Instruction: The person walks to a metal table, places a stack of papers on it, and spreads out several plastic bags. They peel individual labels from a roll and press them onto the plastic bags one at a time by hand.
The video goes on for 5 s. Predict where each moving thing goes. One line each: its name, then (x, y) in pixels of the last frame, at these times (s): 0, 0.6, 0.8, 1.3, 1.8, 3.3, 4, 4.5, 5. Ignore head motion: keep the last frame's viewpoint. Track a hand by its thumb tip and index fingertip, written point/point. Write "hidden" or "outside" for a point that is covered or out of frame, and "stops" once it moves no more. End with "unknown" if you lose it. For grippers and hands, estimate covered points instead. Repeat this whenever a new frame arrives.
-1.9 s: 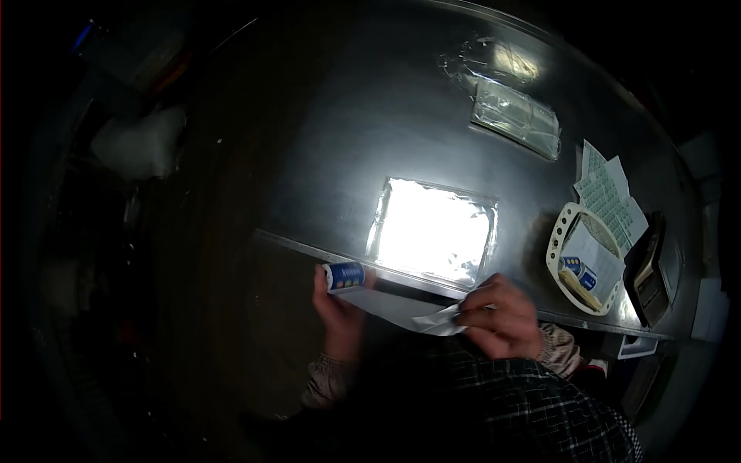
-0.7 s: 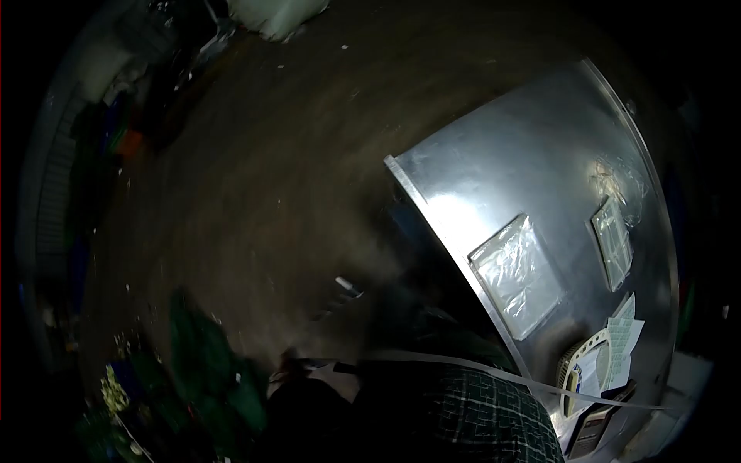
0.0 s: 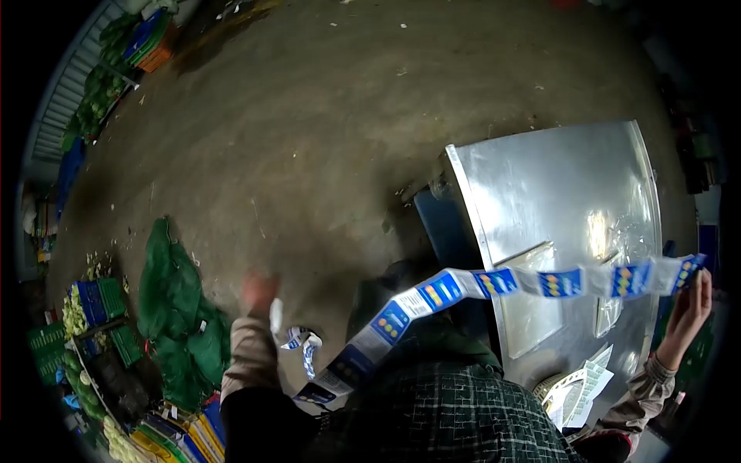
strip of blue labels on white backing: (440, 292) (548, 315) (551, 327) (542, 340) (535, 341) hidden (524, 313) (553, 310) (544, 336)
blue and white label: hidden (515, 307) (510, 321) (495, 334) hidden (522, 297) (599, 276) (592, 278) (592, 278)
blue and white label: hidden hidden hidden hidden hidden hidden hidden (542, 313) (539, 335)
clear plastic bag: (529, 299) (529, 299) (529, 299) (529, 299) (529, 299) (517, 297) (592, 280) stops
left hand: (276, 276)/(268, 277) (555, 307)/(552, 308) (557, 304)/(554, 315) (547, 314)/(543, 325) (533, 312)/(527, 319) (513, 313)/(517, 309) (536, 302)/(530, 306) (542, 309)/(541, 306) (539, 334)/(543, 328)
right hand: (695, 284)/(696, 271) (569, 319)/(580, 308) (563, 332)/(577, 317) (551, 346)/(564, 333) (546, 361)/(555, 353) (552, 309)/(571, 307) (623, 300)/(621, 302) (563, 314)/(567, 306) (542, 340)/(553, 329)

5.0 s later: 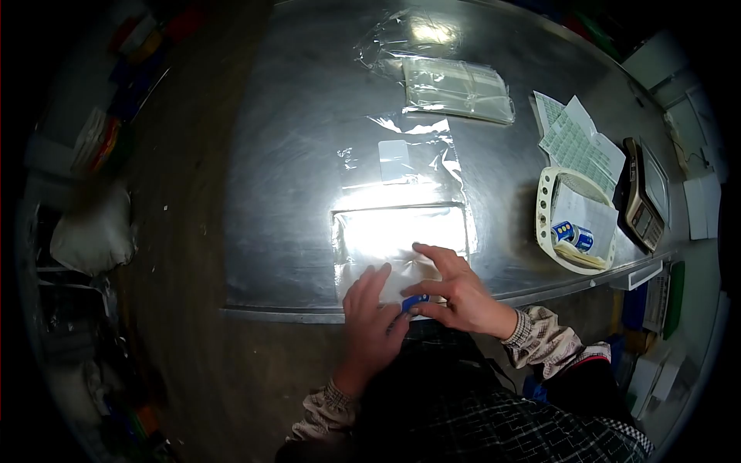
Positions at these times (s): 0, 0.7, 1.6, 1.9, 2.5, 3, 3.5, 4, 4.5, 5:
strip of blue labels on white backing: (412, 308) (417, 333) (406, 285) (402, 293) (402, 312) (415, 328) (416, 292) (403, 299) (410, 325) (432, 311)
blue and white label: (415, 304) (407, 240) (394, 158) (401, 160) (401, 160) (401, 160) (401, 160) hidden hidden hidden
blue and white label: hidden (421, 322) (409, 272) (404, 272) (402, 297) (405, 236) (405, 233) (398, 164) stops
blue and white label: hidden hidden hidden hidden hidden (419, 311) (428, 277) (405, 280) (408, 241) (410, 242)
blue and white label: hidden hidden hidden hidden hidden hidden hidden hidden (412, 310) (440, 309)
clear plastic bag: (402, 252) (402, 252) (395, 163) (397, 159) (397, 159) (397, 159) (397, 159) hidden hidden hidden
clear plastic bag: hidden hidden (400, 251) (400, 251) (400, 251) (400, 251) (401, 244) (398, 161) stops
left hand: (405, 315)/(399, 309) (416, 350)/(414, 342) (405, 297)/(402, 287) (398, 296)/(396, 287) (401, 300)/(399, 295) (408, 341)/(408, 336) (408, 302)/(404, 298) (403, 289)/(397, 281) (409, 339)/(409, 331) (419, 335)/(416, 326)
right hand: (418, 310)/(410, 291) (403, 238)/(403, 219) (427, 191)/(426, 188) (413, 259)/(405, 239) (413, 280)/(409, 269) (409, 245)/(413, 213) (423, 234)/(421, 231) (410, 276)/(405, 262) (409, 242)/(410, 219) (418, 273)/(413, 267)

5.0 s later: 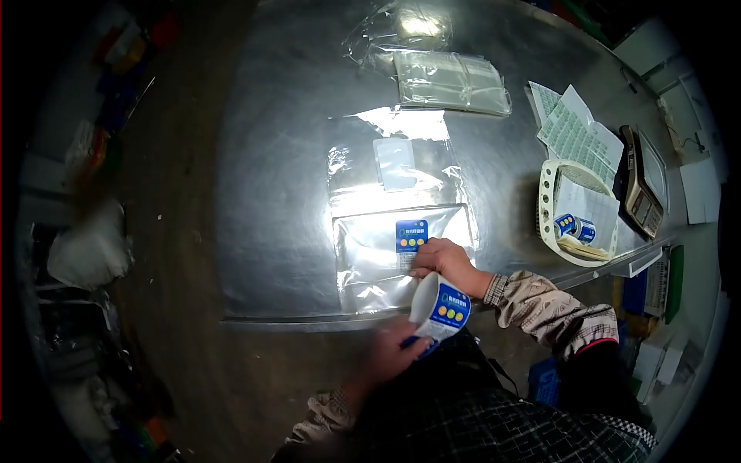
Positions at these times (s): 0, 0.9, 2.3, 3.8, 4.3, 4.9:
strip of blue labels on white backing: (438, 315) (414, 326) (414, 299) (430, 333) (421, 307) (416, 295)
blue and white label: (411, 244) (400, 161) hidden hidden hidden hidden
blue and white label: (446, 313) (414, 293) hidden hidden hidden hidden
blue and white label: hidden hidden (416, 280) (437, 218) (411, 239) (410, 217)
blue and white label: hidden hidden hidden (434, 320) (424, 298) (421, 281)
clear plastic bag: (404, 258) (397, 158) hidden hidden hidden hidden
clear plastic bag: hidden hidden (406, 257) (406, 257) (406, 257) (403, 216)
left hand: (426, 340)/(422, 331) (412, 325)/(410, 322) (405, 303)/(401, 286) (418, 353)/(419, 336) (414, 327)/(415, 311) (411, 309)/(409, 297)
right hand: (420, 275)/(416, 269) (422, 268)/(418, 261) (415, 284)/(412, 266) (433, 220)/(442, 198) (412, 245)/(418, 217) (429, 217)/(429, 216)

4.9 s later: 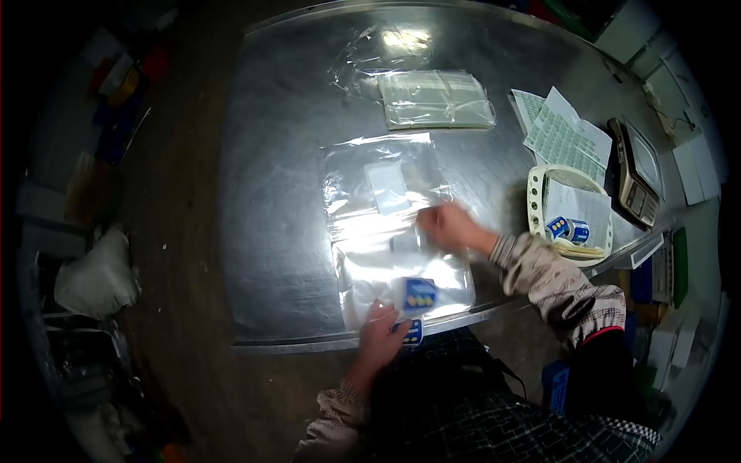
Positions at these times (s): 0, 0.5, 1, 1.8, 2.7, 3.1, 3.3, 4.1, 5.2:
strip of blue labels on white backing: (415, 310) (411, 314) (426, 342) (418, 305) (427, 340) (434, 341) (421, 311) (410, 320) (419, 304)
blue and white label: (403, 237) (387, 183) (387, 183) hidden hidden hidden hidden hidden hidden
blue and white label: (419, 296) (412, 303) (407, 262) (387, 179) (393, 190) (393, 190) (393, 190) hidden hidden
blue and white label: hidden hidden (430, 327) (422, 290) (407, 261) (406, 261) (402, 252) (390, 192) hidden
blue and white label: hidden hidden hidden hidden (428, 324) (440, 336) (427, 302) (413, 311) (396, 197)
clear plastic bag: (396, 237) (385, 183) (385, 183) hidden hidden hidden hidden hidden hidden
clear plastic bag: hidden (400, 275) (400, 275) (387, 183) (386, 185) (386, 185) (386, 185) hidden hidden
clear plastic bag: hidden hidden hidden (403, 275) (403, 275) (402, 275) (399, 264) (385, 187) hidden
clear plastic bag: hidden hidden hidden hidden hidden hidden hidden (399, 275) (384, 187)
left hand: (411, 325)/(408, 313) (410, 308)/(407, 298) (424, 358)/(423, 350) (412, 323)/(410, 313) (425, 353)/(425, 348) (425, 357)/(423, 350) (413, 325)/(408, 319) (410, 319)/(406, 310) (413, 323)/(408, 316)
right hand: (421, 236)/(421, 235) (413, 292)/(409, 281) (402, 255)/(403, 241) (429, 210)/(432, 209) (403, 257)/(406, 238) (418, 292)/(415, 281) (416, 241)/(416, 240) (415, 304)/(409, 292) (413, 203)/(415, 209)

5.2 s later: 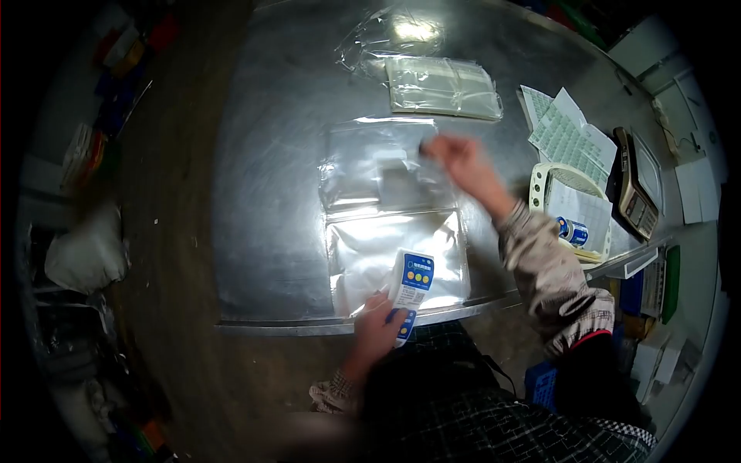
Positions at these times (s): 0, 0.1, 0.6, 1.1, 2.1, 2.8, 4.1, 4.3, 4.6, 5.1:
strip of blue labels on white backing: (411, 293) (415, 293) (415, 293) (415, 292) (407, 307) (411, 335) (398, 316) (400, 330) (412, 334) (413, 305)
blue and white label: (415, 280) (422, 280) (422, 283) (421, 285) (412, 295) (399, 248) (389, 171) stops
blue and white label: hidden hidden hidden hidden hidden (414, 325) (397, 309) (405, 258) (403, 248) (402, 248)
blue and white label: hidden hidden hidden hidden hidden hidden hidden (400, 316) (416, 322) (428, 297)
left hand: (404, 312)/(399, 304) (404, 312)/(399, 302) (407, 315)/(402, 299) (405, 317)/(402, 305) (399, 318)/(393, 313) (406, 348)/(404, 344) (395, 310)/(392, 301) (402, 342)/(401, 338) (408, 350)/(404, 344) (402, 316)/(399, 304)
right hand: (413, 187)/(415, 193) (411, 159)/(414, 169) (409, 163)/(403, 143) (430, 169)/(425, 159) (411, 294)/(403, 279) (396, 252)/(400, 225) (405, 306)/(399, 293) (407, 252)/(405, 242) (409, 254)/(409, 224) (415, 248)/(414, 249)

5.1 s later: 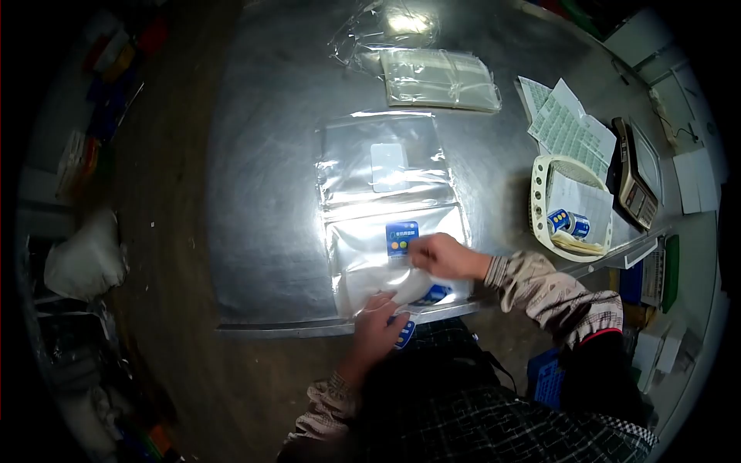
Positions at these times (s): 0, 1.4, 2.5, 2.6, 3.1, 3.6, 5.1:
strip of blue labels on white backing: (417, 303) (438, 320) (406, 309) (406, 319) (421, 332) (408, 299) (407, 296)
blue and white label: (403, 244) (389, 167) hidden hidden hidden hidden hidden
blue and white label: (432, 295) (402, 245) (390, 167) (390, 167) (390, 167) hidden hidden
blue and white label: hidden (444, 318) (406, 295) (406, 308) (409, 245) (388, 160) (392, 168)
blue and white label: hidden hidden hidden hidden (424, 321) (412, 285) (404, 242)
clear plastic bag: (398, 255) (384, 161) hidden hidden hidden hidden hidden
clear plastic bag: hidden (397, 260) (385, 162) (385, 162) (385, 162) hidden hidden
clear plastic bag: hidden hidden (398, 260) (398, 260) (398, 260) (385, 165) (379, 160)
left hand: (406, 315)/(402, 303) (426, 346)/(422, 337) (406, 297)/(401, 291) (403, 308)/(401, 304) (417, 345)/(415, 339) (406, 312)/(400, 303) (405, 317)/(398, 306)
right hand: (417, 245)/(416, 246) (414, 280)/(410, 266) (415, 288)/(409, 276) (416, 282)/(411, 273) (412, 257)/(414, 222) (422, 202)/(424, 201) (416, 282)/(411, 262)

